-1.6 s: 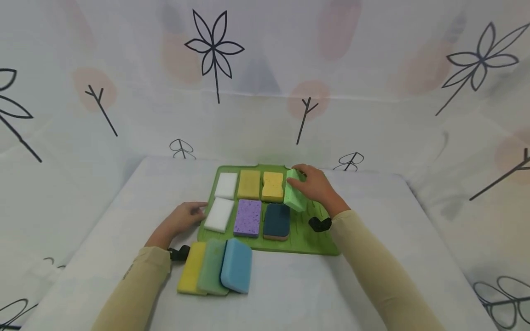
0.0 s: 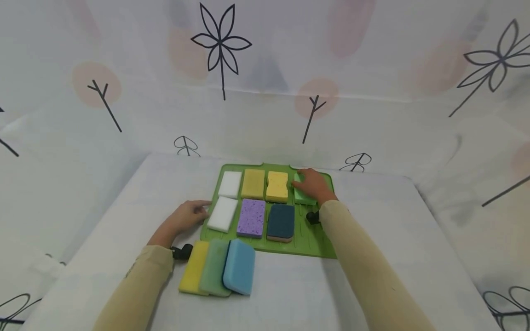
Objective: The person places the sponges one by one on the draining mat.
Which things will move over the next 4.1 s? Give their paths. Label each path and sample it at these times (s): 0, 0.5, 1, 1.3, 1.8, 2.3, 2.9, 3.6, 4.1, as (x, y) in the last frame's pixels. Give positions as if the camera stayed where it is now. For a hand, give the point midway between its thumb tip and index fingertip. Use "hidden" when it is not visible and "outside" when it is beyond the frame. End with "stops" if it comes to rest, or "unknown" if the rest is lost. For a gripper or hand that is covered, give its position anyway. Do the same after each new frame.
right hand: (303, 178) (306, 177) (309, 184) (309, 192) (300, 206) (286, 218) (268, 231) (252, 243) (245, 249)

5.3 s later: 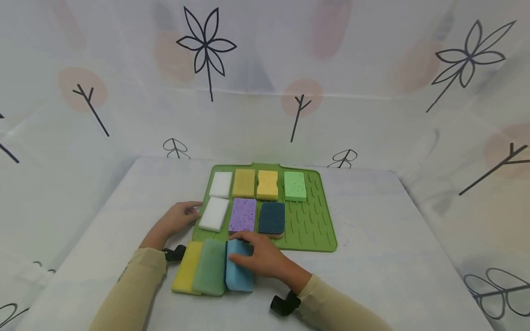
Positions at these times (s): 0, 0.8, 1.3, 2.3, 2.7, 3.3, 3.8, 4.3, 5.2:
light blue sponge: (239, 266) (263, 250) (276, 243) (302, 227) (303, 226) (301, 221) (300, 221) (300, 220) hidden
right hand: (236, 248) (259, 233) (273, 225) (299, 209) (302, 209) (298, 206) (295, 207) (296, 206) (277, 213)

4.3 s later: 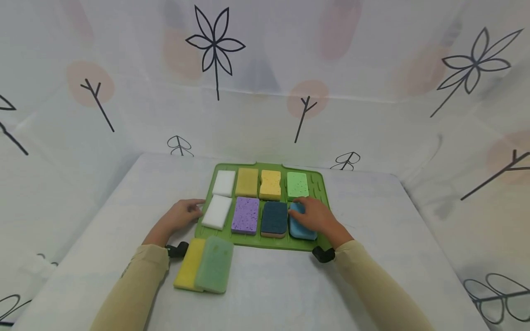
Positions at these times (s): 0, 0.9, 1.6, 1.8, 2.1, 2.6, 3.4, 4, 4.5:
dull green sponge: (214, 265) (214, 265) (214, 265) (214, 265) (214, 265) (214, 265) (215, 265) (219, 266) (234, 265)
right hand: (298, 207) (280, 213) (252, 232) (247, 235) (242, 238) (228, 247) (211, 243) (213, 248) (229, 246)

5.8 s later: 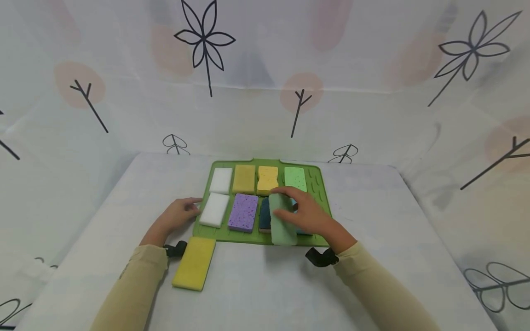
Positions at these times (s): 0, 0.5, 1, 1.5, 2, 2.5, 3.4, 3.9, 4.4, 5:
dull green sponge: (282, 220) (295, 204) (307, 186) (314, 179) (318, 179) (318, 182) (314, 183) stops
right hand: (280, 202) (294, 187) (307, 168) (316, 162) (319, 163) (317, 169) (311, 172) (314, 170) (306, 174) (289, 185)

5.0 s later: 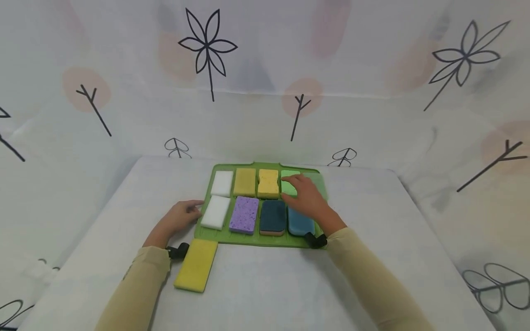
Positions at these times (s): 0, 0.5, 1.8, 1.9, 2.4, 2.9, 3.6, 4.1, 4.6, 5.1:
long yellow sponge with green backing: (196, 266) (196, 266) (196, 266) (196, 266) (195, 266) (203, 275) (237, 248) (255, 231) (269, 225) (285, 217)
right hand: (289, 187) (263, 207) (213, 255) (210, 259) (199, 274) (203, 279) (234, 247) (251, 233) (267, 221) (287, 209)

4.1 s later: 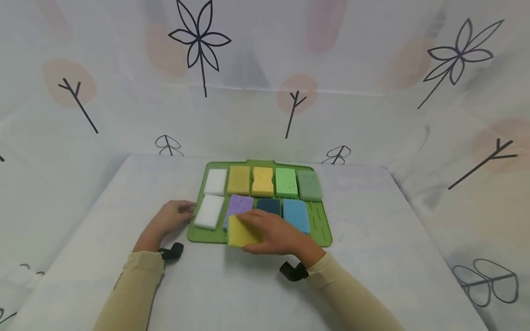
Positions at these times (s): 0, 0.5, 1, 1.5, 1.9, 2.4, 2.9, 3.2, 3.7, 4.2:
long yellow sponge with green backing: (250, 231) (264, 225) (281, 216) (297, 213) (309, 211) (319, 213) (321, 216) (321, 219) (315, 218) (315, 218)
right hand: (247, 233) (262, 221) (283, 208) (301, 203) (314, 201) (325, 200) (328, 203) (327, 206) (321, 205) (322, 207)

